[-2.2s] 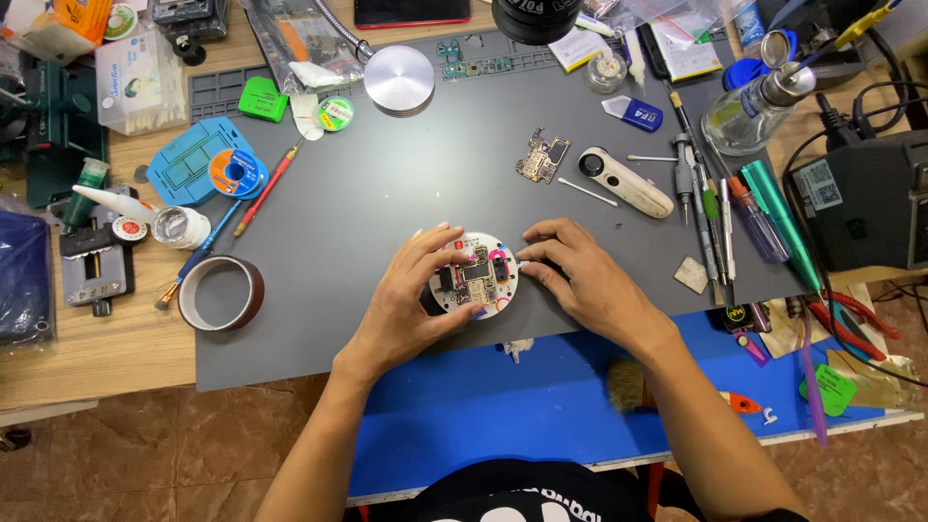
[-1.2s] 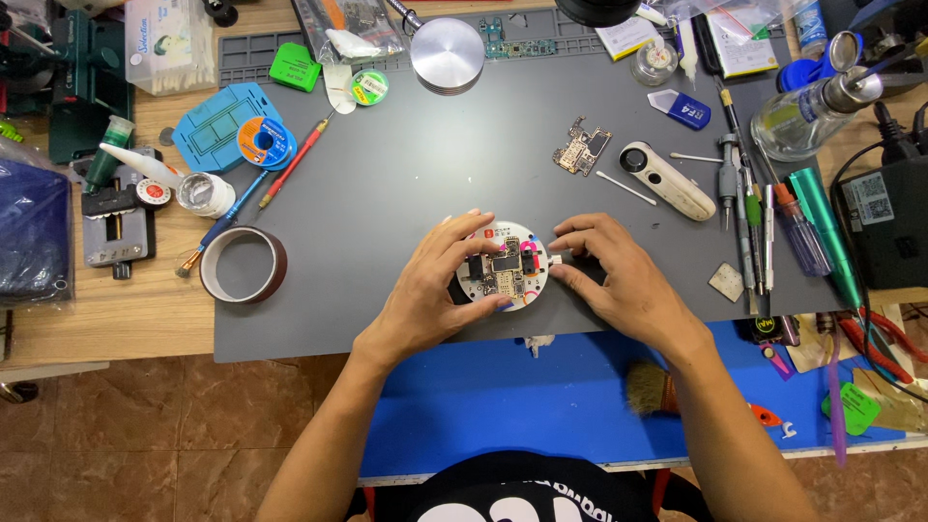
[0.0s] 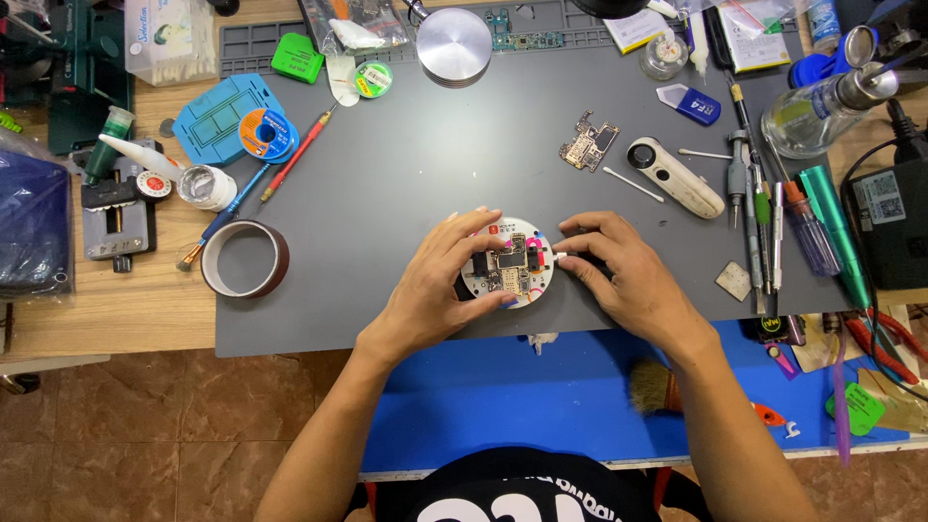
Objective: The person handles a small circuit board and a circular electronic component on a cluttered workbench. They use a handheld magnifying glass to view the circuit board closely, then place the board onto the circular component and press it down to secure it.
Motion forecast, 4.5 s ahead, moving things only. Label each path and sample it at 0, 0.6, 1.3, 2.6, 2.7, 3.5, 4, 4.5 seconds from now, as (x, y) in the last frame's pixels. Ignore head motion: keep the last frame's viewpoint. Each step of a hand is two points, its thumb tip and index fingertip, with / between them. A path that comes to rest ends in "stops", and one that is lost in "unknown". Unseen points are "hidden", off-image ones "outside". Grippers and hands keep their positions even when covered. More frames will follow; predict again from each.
left hand: (512, 297)/(507, 246) (508, 308)/(498, 236) (498, 302)/(490, 239) (510, 312)/(500, 223) stops

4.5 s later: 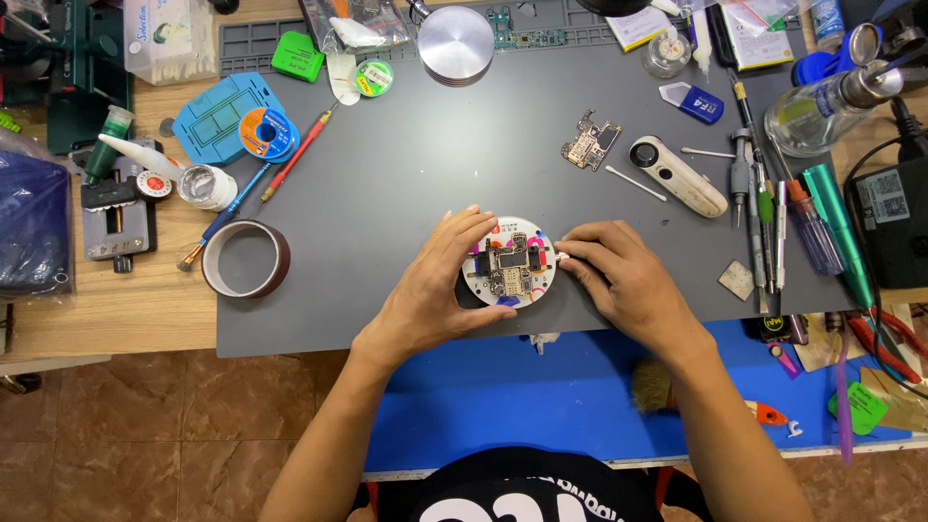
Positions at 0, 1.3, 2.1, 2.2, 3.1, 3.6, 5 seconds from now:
round white circuit board holder: (510, 262) (512, 239) (512, 238) (509, 238) stops
small phone circuit board with black chip: (509, 267) (506, 242) (507, 241) (505, 241) (501, 234) stops
left hand: (514, 315)/(500, 220) (514, 293)/(486, 202) (520, 290)/(485, 200) (517, 291)/(475, 197) (499, 284)/(472, 194) (497, 280)/(479, 201) (497, 280)/(479, 200)
right hand: (561, 257)/(560, 250) (540, 283)/(553, 283) (539, 278)/(553, 285) (535, 282)/(550, 287) (536, 283)/(537, 202) stops

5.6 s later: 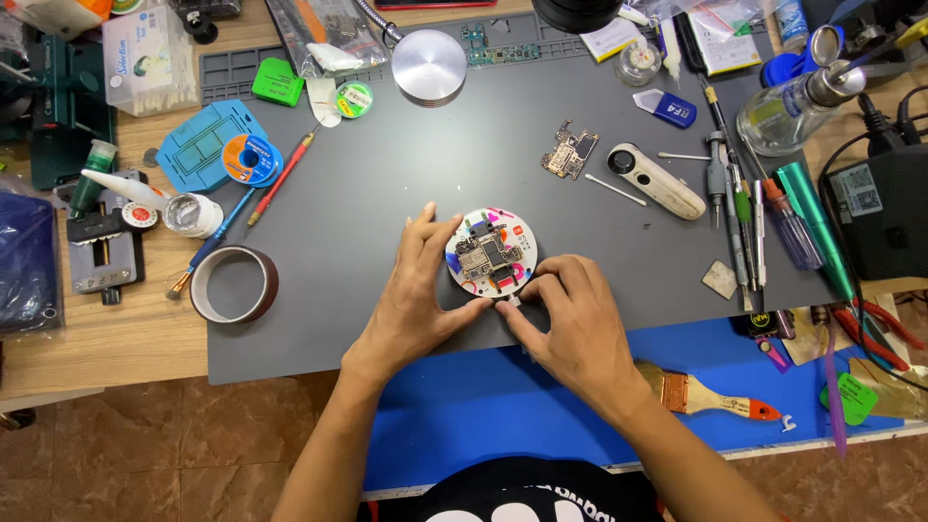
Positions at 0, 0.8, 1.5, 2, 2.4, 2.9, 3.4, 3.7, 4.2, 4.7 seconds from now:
small phone circuit board with black chip: (486, 252) (492, 271) stops
left hand: (491, 306)/(462, 217) (506, 319)/(462, 218) (506, 320)/(483, 235) (501, 304)/(487, 244) (500, 300)/(490, 249) (501, 301)/(490, 248) (500, 300)/(489, 249) (498, 306)/(480, 236) (484, 305)/(472, 239) (487, 307)/(473, 240)
right hand: (507, 302)/(530, 296) (546, 261)/(546, 258) (542, 261)/(539, 255) (545, 267)/(538, 251) (543, 266)/(540, 255) stops

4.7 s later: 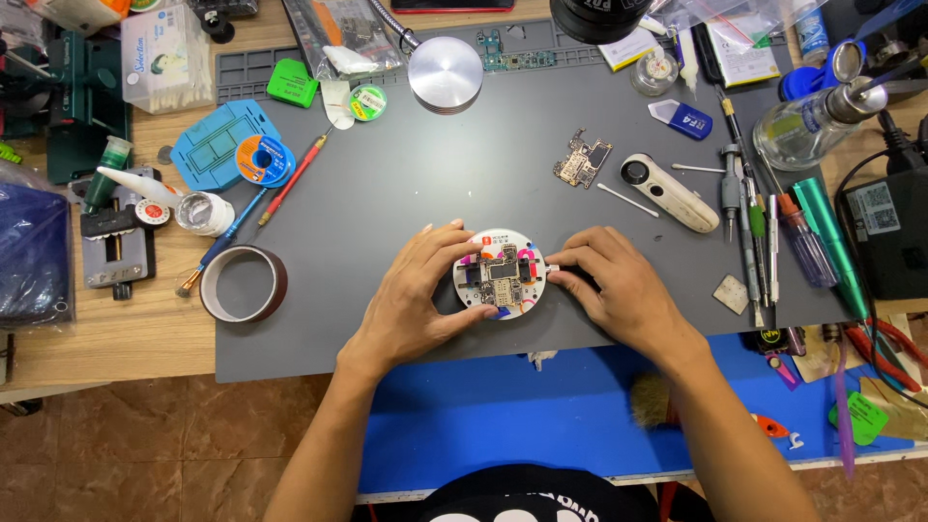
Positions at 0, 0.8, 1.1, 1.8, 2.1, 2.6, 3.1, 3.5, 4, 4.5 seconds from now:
left hand: (496, 314)/(484, 247) (485, 298)/(474, 253) (479, 293)/(475, 260) (495, 313)/(482, 246) (495, 311)/(483, 248) (505, 316)/(493, 242) (513, 309)/(495, 257) stops

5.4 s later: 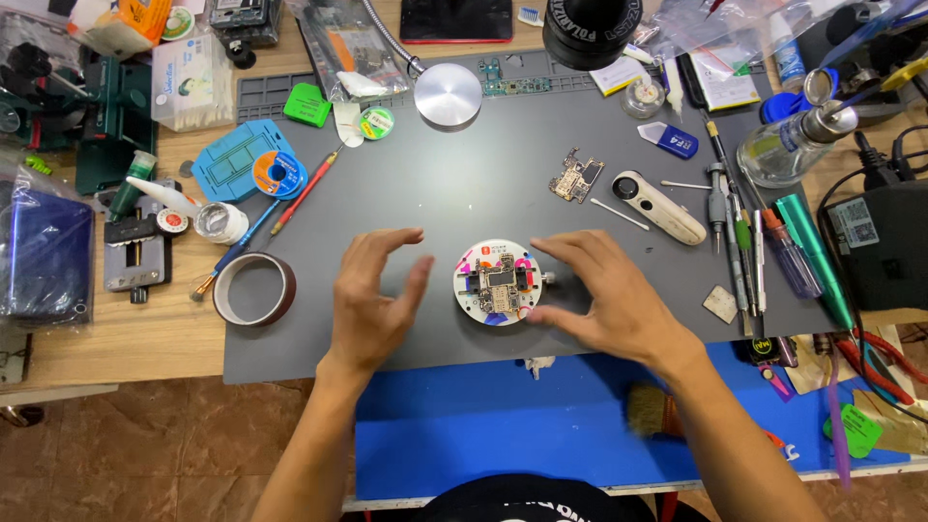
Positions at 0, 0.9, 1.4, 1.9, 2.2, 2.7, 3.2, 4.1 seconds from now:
left hand: (433, 265)/(422, 232) (433, 355)/(411, 317) (448, 345)/(435, 294) (528, 326)/(498, 229) (524, 320)/(493, 232) (522, 317)/(488, 233) (520, 313)/(484, 228) (516, 310)/(479, 231)
right hand: (527, 310)/(533, 244) (479, 325)/(494, 227) (648, 210)/(661, 181) (645, 214)/(667, 193) (651, 206)/(673, 187) (615, 214)/(615, 201) stops

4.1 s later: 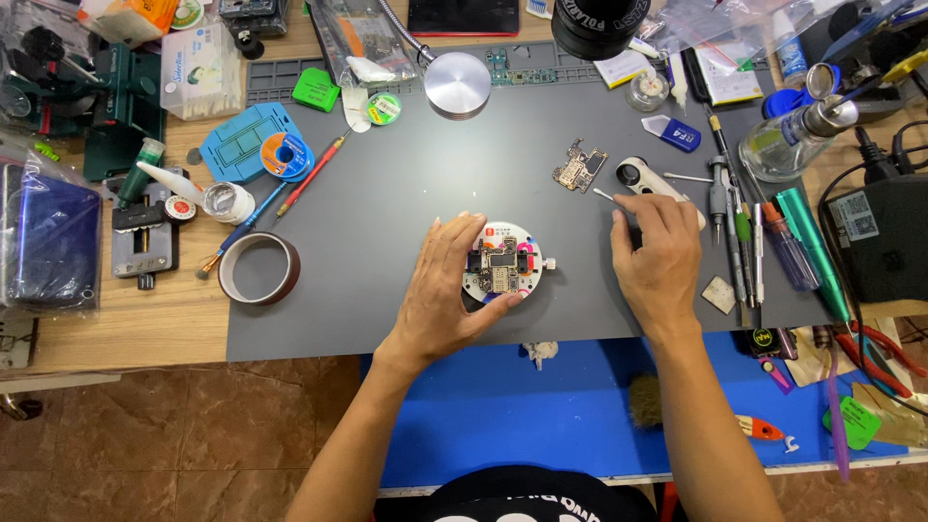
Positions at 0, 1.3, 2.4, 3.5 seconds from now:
left hand: (522, 297)/(486, 218) (449, 243)/(456, 233) (440, 243)/(450, 233) (448, 243)/(457, 231)

